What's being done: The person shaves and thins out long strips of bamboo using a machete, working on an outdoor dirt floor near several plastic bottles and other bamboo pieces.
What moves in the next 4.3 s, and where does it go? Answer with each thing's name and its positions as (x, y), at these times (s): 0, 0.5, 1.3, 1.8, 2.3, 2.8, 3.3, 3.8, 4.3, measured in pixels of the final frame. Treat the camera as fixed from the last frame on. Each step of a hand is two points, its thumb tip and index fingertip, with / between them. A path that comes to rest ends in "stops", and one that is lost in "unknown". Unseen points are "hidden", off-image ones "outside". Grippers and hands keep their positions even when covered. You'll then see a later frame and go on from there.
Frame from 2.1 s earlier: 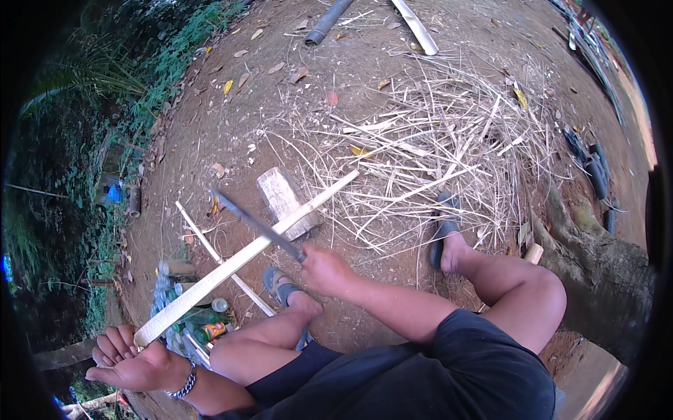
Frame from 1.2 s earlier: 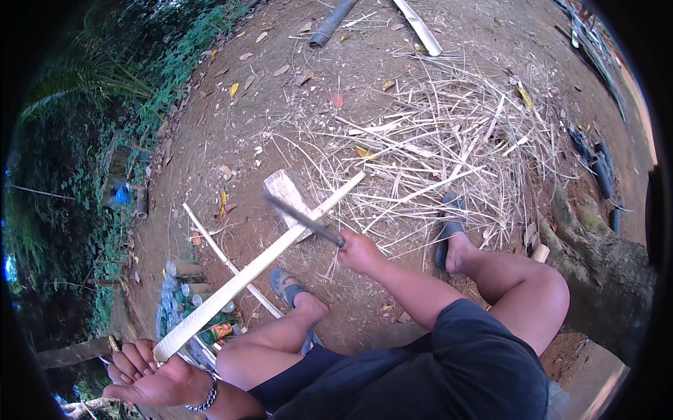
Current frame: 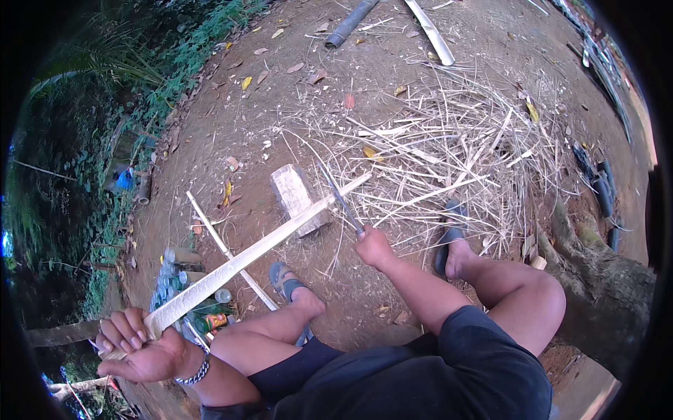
long bamboo strip: (252, 253) (247, 327) (264, 317) (270, 276) (263, 249) (261, 232) (244, 246) (249, 322) (273, 345)
machete with red handle: (343, 204) (257, 263) (318, 235) (363, 207) (356, 198) (369, 192) (381, 210) (261, 262) (336, 233)
left hand: (102, 367)/(112, 342) outside/(174, 395) outside/(180, 397) (125, 401)/(153, 378) (94, 370)/(123, 355) (75, 333)/(102, 320) (95, 328)/(114, 317) (144, 401)/(172, 384) outside/(197, 404)
right hand: (361, 240)/(365, 235) (314, 312)/(313, 298) (353, 281)/(352, 271) (368, 246)/(370, 241) (368, 234)/(370, 228) (384, 220)/(386, 219) (374, 232)/(377, 233) (322, 298)/(323, 285) (353, 287)/(355, 277)

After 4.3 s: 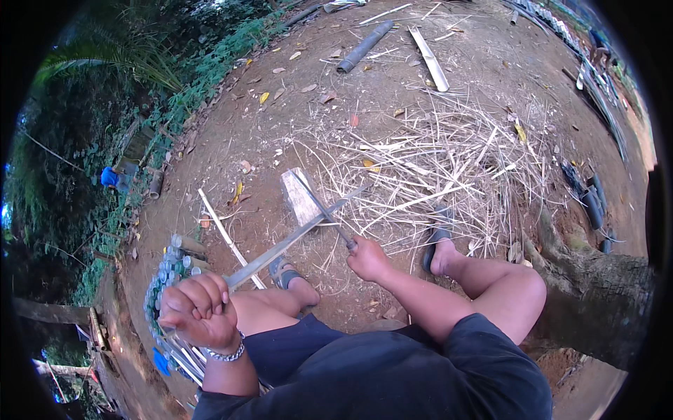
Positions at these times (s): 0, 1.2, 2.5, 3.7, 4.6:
long bamboo strip: (271, 254) (265, 209) (252, 211) (243, 243) (251, 235)
machete with red handle: (326, 213) (363, 198) (380, 218) (266, 221) (272, 225)
left hand: (155, 324)/(189, 316) (107, 243)/(138, 257) (105, 246)/(119, 237) (124, 312)/(148, 290) (120, 310)/(147, 289)
right hand: (339, 260)/(340, 253) (373, 224)/(375, 220) (369, 238)/(370, 242) (307, 264)/(308, 252) (316, 260)/(313, 247)

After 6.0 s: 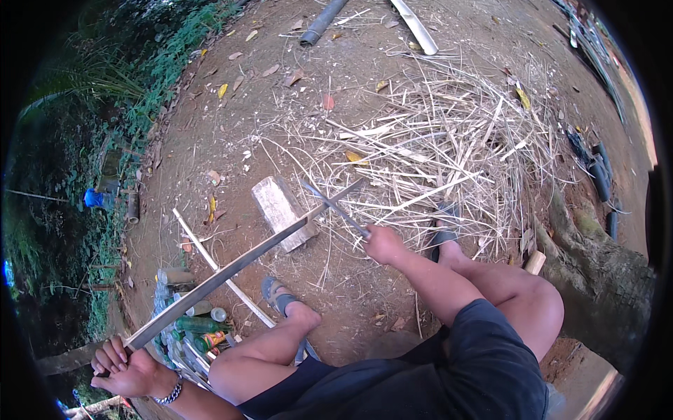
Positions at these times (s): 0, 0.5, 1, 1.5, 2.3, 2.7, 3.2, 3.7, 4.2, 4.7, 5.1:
long bamboo strip: (237, 266) (238, 256) (227, 275) (234, 305) (240, 278) (239, 281) (226, 304) (372, 130) (137, 371) (106, 395) (144, 399)
machete with red handle: (341, 212) (386, 204) (374, 216) (328, 229) (342, 211) (377, 196) (365, 167) (578, 30) (34, 127) (300, 177) (278, 250)
left hand: (90, 381)/(104, 368) (78, 353)/(94, 343) (93, 363)/(110, 362) (114, 397)/(133, 394) (104, 372)/(119, 373) (107, 381)/(123, 385) (126, 418)/(130, 417) (145, 318)/(148, 300) unknown
right hand: (367, 244)/(370, 238) (395, 227)/(401, 226) (374, 239)/(377, 235) (350, 269)/(353, 261) (371, 241)/(371, 235) (368, 221)/(371, 224) (324, 185)/(324, 189) (428, 66)/(428, 65) (157, 313)/(171, 272) (321, 278)/(337, 263) (313, 292)/(317, 282)

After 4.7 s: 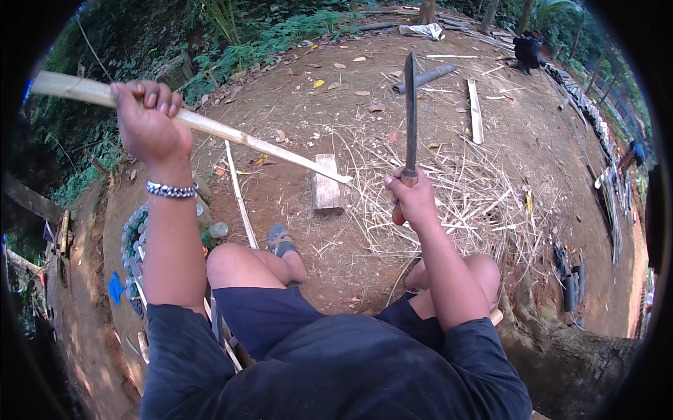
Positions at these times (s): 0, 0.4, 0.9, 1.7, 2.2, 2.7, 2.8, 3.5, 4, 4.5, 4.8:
long bamboo strip: (200, 123) (200, 172) (228, 196) (246, 175) (237, 185) (237, 180) (239, 176) (234, 174) (235, 175) (236, 171) (236, 179)
machete with red handle: (411, 126) (336, 184) (294, 190) (328, 186) (314, 182) (303, 183) (327, 191) (252, 184) (267, 193) (328, 185) (270, 197)
left hand: (116, 87)/(139, 91) (118, 176)/(150, 168) (120, 241)/(156, 225) (119, 174)/(144, 184) (83, 166)/(126, 166) (82, 158)/(126, 160) (89, 154)/(131, 154) (115, 194)/(150, 183) (117, 195)/(154, 180) (110, 170)/(147, 164) (90, 179)/(140, 164)
right hand: (387, 180)/(397, 179) (342, 224)/(345, 221) (314, 226)/(316, 220) (340, 208)/(342, 208) (326, 207)/(326, 208) (323, 212)/(323, 211) (337, 217)/(339, 219) (289, 222)/(290, 220) (304, 224)/(303, 219) (336, 214)/(336, 211) (313, 219)/(313, 216)

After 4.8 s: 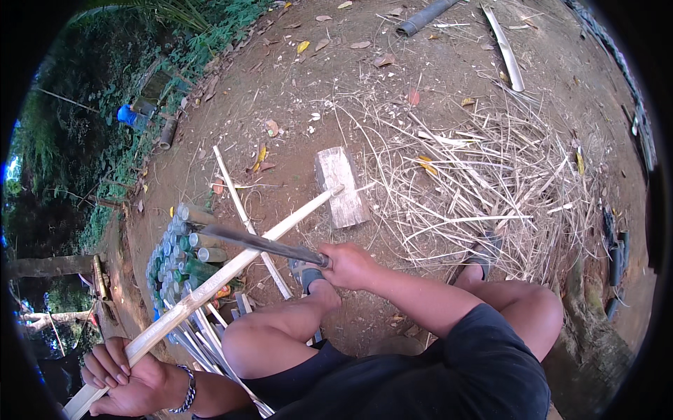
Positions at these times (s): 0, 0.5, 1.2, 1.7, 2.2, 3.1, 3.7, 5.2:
long bamboo strip: (205, 291) (199, 288) (208, 280) (205, 270) (203, 266) (197, 261) (195, 276) (178, 294)
machete with red handle: (270, 247) (341, 202) (359, 197) (319, 196) (297, 216) (347, 192) (298, 204) (272, 216)
left hand: (90, 414)/(104, 387) (83, 406)/(99, 380) (88, 405)/(105, 379) (79, 394)/(97, 368) (78, 391)/(95, 366) (68, 371)/(87, 346) (88, 388)/(98, 362) (86, 386)/(99, 359)
right hand: (331, 262)/(331, 255) (355, 240)/(359, 235) (377, 228)/(379, 226) (347, 230)/(349, 226) (341, 241)/(341, 234) (366, 221)/(371, 221) (331, 244)/(334, 239) (319, 260)/(320, 254)

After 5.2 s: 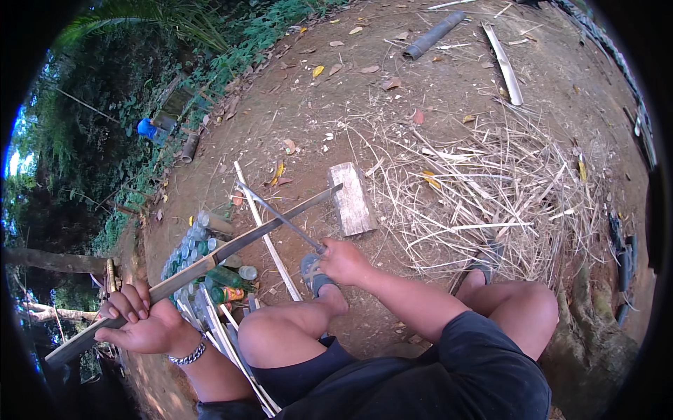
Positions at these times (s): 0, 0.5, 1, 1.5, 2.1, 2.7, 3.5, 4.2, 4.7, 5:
long bamboo strip: (200, 268) (195, 270) (205, 267) (218, 247) (216, 245) (192, 259) (207, 286) (213, 272) (215, 269) (218, 263)
machete with red handle: (284, 219) (250, 227) (283, 220) (291, 215) (325, 205) (377, 212) (304, 213) (302, 214) (285, 220) (342, 207)
left hand: (95, 338)/(116, 315) (93, 340)/(116, 320) (94, 339)/(119, 326) (77, 316)/(102, 311) (72, 307)/(99, 302) (91, 331)/(108, 299) (115, 377)/(137, 349) (106, 366)/(130, 339) (101, 361)/(123, 338) (92, 352)/(118, 331)
right hand: (324, 260)/(326, 255) (303, 262)/(304, 255) (326, 254)/(326, 250) (342, 241)/(343, 235) (359, 226)/(361, 224) (377, 243)/(380, 245) (330, 260)/(334, 249) (329, 254)/(332, 246) (332, 252)/(332, 245) (360, 237)/(362, 233)

